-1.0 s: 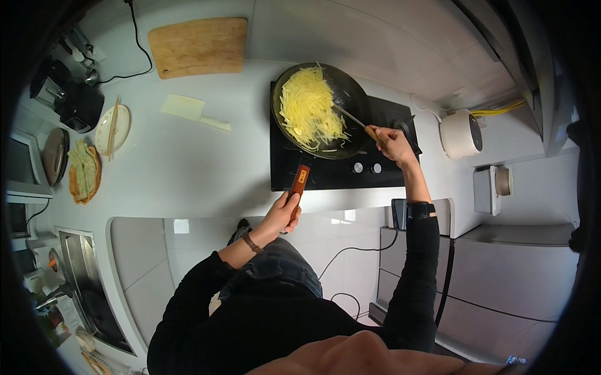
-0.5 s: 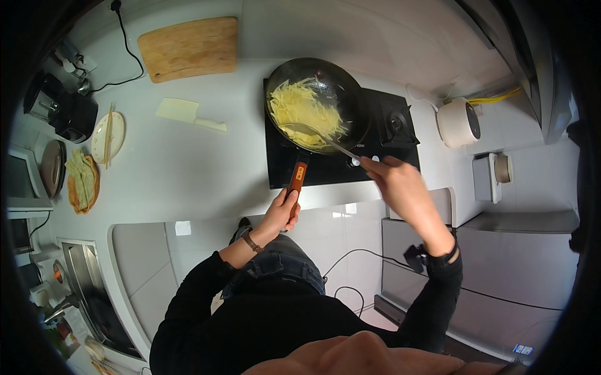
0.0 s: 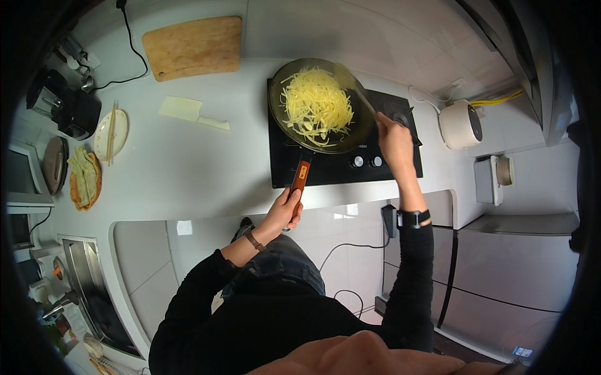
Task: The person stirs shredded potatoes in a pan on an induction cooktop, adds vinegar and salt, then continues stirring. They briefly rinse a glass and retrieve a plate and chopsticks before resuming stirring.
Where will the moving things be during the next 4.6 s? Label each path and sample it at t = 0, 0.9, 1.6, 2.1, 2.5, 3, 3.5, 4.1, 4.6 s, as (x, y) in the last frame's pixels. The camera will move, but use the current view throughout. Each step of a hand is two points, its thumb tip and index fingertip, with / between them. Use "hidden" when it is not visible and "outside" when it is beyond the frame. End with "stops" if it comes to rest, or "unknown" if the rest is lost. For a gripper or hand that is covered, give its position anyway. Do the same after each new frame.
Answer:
metal spatula with wooden handle: (366, 102) (360, 115) (348, 135) (355, 129) (370, 123) (342, 119) (344, 120) (351, 110) (336, 135)
shredded potatoes: (316, 104) (319, 102) (316, 112) (310, 114) (307, 114) (302, 113) (308, 111) (304, 105) (308, 114)
right hand: (377, 123)/(376, 113) (380, 141)/(377, 129) (378, 165)/(372, 150) (385, 155)/(378, 141) (401, 141)/(392, 131) (371, 142)/(366, 130) (376, 143)/(370, 132) (377, 126)/(371, 122) (365, 158)/(358, 144)

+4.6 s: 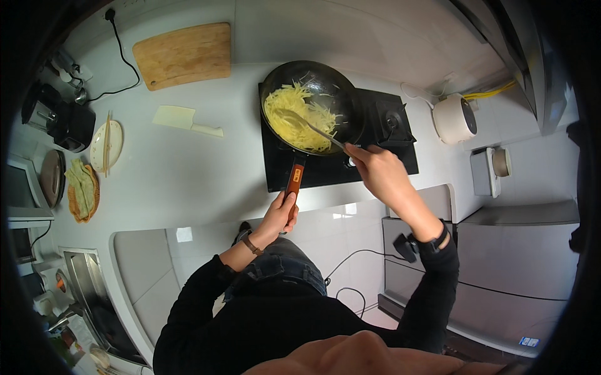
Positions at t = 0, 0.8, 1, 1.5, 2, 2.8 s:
metal spatula with wooden handle: (328, 137) (336, 135) (364, 151) (354, 113) (348, 149) (344, 150)
shredded potatoes: (299, 117) (312, 115) (311, 115) (308, 102) (306, 116) (305, 113)
right hand: (358, 159)/(351, 144) (372, 157)/(362, 142) (402, 182)/(392, 167) (373, 139)/(369, 125) (376, 172)/(368, 157) (377, 178)/(369, 162)

